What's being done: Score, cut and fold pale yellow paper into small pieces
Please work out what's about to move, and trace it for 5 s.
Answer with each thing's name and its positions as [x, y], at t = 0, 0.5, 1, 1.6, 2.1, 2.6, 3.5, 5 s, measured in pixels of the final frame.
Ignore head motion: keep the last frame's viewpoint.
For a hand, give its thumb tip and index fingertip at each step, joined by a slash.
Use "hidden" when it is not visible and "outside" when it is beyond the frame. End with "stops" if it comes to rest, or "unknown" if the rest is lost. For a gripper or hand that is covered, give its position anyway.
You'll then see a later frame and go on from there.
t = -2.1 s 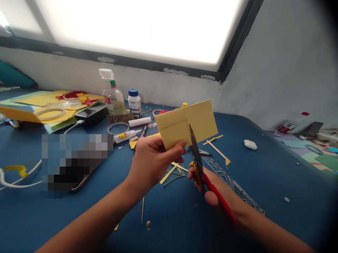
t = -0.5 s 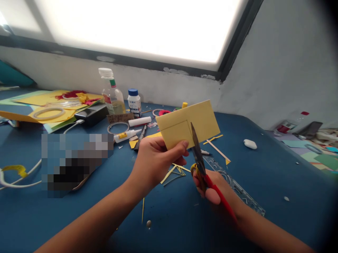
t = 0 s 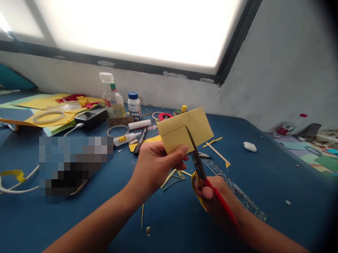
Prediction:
red and yellow scissors: [202, 173] [204, 168] [205, 172] [225, 157] [237, 155] [208, 163] [200, 173] [201, 173]
pale yellow paper with scored lines: [181, 132] [188, 141] [183, 143] [198, 175] [198, 159] [174, 130] [180, 136] [180, 137]
left hand: [190, 148]/[189, 154] [198, 158]/[196, 166] [197, 156]/[194, 164] [202, 192]/[199, 197] [204, 165]/[201, 163] [178, 135]/[177, 134] [183, 141]/[182, 143] [182, 141]/[182, 145]
right hand: [209, 189]/[209, 198] [218, 193]/[202, 190] [209, 183]/[210, 192] [207, 161]/[210, 167] [213, 158]/[215, 163] [211, 181]/[192, 174] [216, 204]/[188, 179] [217, 204]/[188, 179]

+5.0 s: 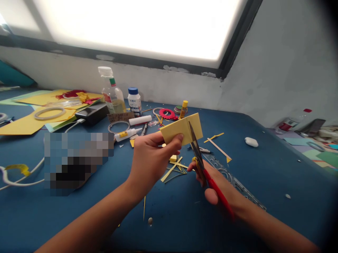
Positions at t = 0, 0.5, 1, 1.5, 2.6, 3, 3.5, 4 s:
red and yellow scissors: [202, 167] [203, 168] [202, 166] [202, 166] [231, 152] [229, 154] [212, 159] [202, 167]
pale yellow paper with scored lines: [181, 131] [182, 131] [180, 131] [178, 132] [199, 168] [197, 155] [185, 138] [174, 129]
left hand: [183, 135]/[182, 139] [186, 136]/[184, 141] [185, 136]/[184, 140] [186, 137]/[185, 141] [201, 173]/[200, 180] [204, 161]/[204, 160] [196, 147]/[196, 149] [186, 136]/[185, 140]
right hand: [217, 197]/[189, 173] [214, 189]/[197, 179] [213, 187]/[203, 184] [209, 184]/[206, 185] [209, 162]/[210, 165] [206, 163]/[208, 167] [218, 176]/[200, 175] [220, 193]/[196, 180]

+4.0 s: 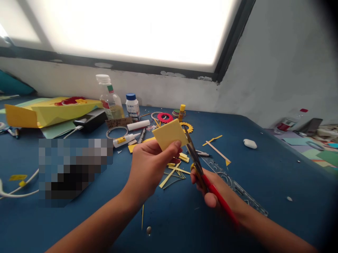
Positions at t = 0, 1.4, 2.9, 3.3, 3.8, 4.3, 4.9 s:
red and yellow scissors: [200, 172] [200, 173] [205, 166] [224, 153] [227, 157] [202, 168] [199, 173]
pale yellow paper with scored lines: [170, 135] [171, 136] [181, 145] [195, 171] [193, 161] [172, 138] [170, 137]
left hand: [182, 141]/[181, 145] [183, 143]/[182, 148] [190, 154]/[189, 161] [201, 184]/[201, 188] [201, 168]/[202, 163] [186, 145]/[184, 147] [182, 143]/[180, 148]
right hand: [217, 199]/[195, 185] [203, 188]/[204, 193] [209, 176]/[205, 187] [206, 163]/[207, 169] [205, 165]/[208, 172] [212, 190]/[193, 179] [212, 200]/[191, 185]

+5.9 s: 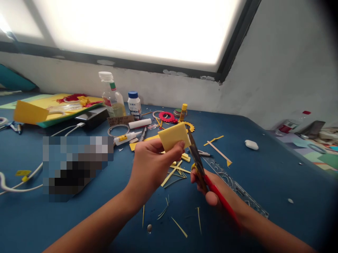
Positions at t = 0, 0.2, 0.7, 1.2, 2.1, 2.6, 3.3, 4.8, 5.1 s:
red and yellow scissors: [201, 172] [210, 159] [229, 157] [236, 157] [201, 172] [200, 171] [200, 171] [209, 165] [205, 167]
pale yellow paper with scored lines: [174, 137] [183, 144] [200, 165] [196, 167] [172, 135] [175, 138] [175, 138] [180, 142] [181, 143]
left hand: [185, 143]/[183, 149] [189, 152]/[184, 161] [193, 172]/[191, 175] [200, 178]/[200, 186] [184, 142]/[182, 147] [187, 145]/[185, 148] [187, 145]/[185, 150] [193, 149]/[191, 154] [193, 150]/[191, 157]
right hand: [214, 197]/[192, 184] [210, 164]/[195, 174] [207, 160]/[202, 160] [206, 164]/[208, 159] [219, 210]/[192, 183] [219, 206]/[191, 182] [220, 199]/[192, 185] [213, 175]/[203, 185] [219, 186]/[198, 183]

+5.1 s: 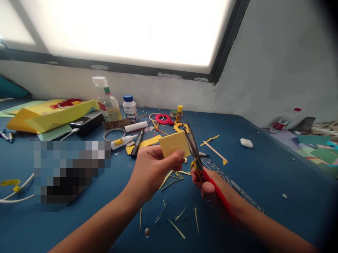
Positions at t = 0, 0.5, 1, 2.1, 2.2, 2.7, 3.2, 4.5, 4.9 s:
red and yellow scissors: [200, 167] [198, 169] [198, 168] [213, 150] [212, 149] [219, 148] [224, 146] [277, 194] [304, 193]
pale yellow paper with scored lines: [174, 145] [176, 148] [177, 148] [190, 161] [189, 160] [195, 150] [199, 143] [238, 192] [262, 187]
thin yellow paper scraps: [173, 177] [173, 177] [173, 177] [173, 177] [173, 177] [173, 177] [198, 198] [217, 204] [249, 235]
left hand: [186, 152]/[184, 158] [188, 154]/[186, 161] [188, 153]/[187, 160] [195, 164]/[196, 171] [194, 163]/[195, 171] [175, 197]/[166, 177] outside/[196, 196] [204, 201]/[187, 168] [268, 252]/[228, 191]
right hand: [212, 186]/[194, 183] [206, 185]/[195, 184] [202, 181]/[198, 188] [195, 162]/[201, 166] [195, 161]/[201, 166] [201, 154]/[204, 157] [208, 147]/[210, 150] [254, 202]/[257, 206] [279, 199]/[284, 209]

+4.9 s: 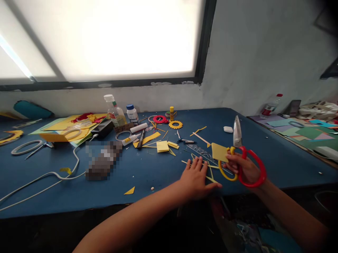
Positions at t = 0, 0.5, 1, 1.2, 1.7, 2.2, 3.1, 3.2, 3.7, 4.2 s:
red and yellow scissors: [239, 150] [245, 147] [206, 155] [194, 159] [191, 158] [196, 135] [192, 134] [192, 134] [197, 132] [198, 134]
pale yellow paper with scored lines: [220, 153] [222, 153] [196, 167] [185, 164] [185, 165] [187, 141] [185, 138] stops
plain pale yellow paper offcut: [163, 146] [163, 146] [163, 146] [163, 146] [164, 149] [169, 146] [178, 162] [178, 162] [176, 162] [183, 166]
clear plastic stencil ruler: [203, 154] [203, 154] [203, 154] [203, 154] [203, 154] [203, 154] [203, 154] [203, 154] [203, 154] [197, 150]
left hand: [224, 189]/[208, 163] outside [203, 214]/[202, 203] [176, 181]/[176, 183] [163, 142]/[163, 141] [167, 147]/[161, 142] [173, 162]/[176, 161] [173, 162]/[176, 161] [169, 157]/[174, 157] [176, 168]/[177, 166]
right hand: [225, 155]/[232, 162] [230, 154]/[233, 159] [200, 167]/[205, 170] [191, 165]/[196, 166] [190, 163]/[194, 165] [190, 141]/[192, 143] unknown

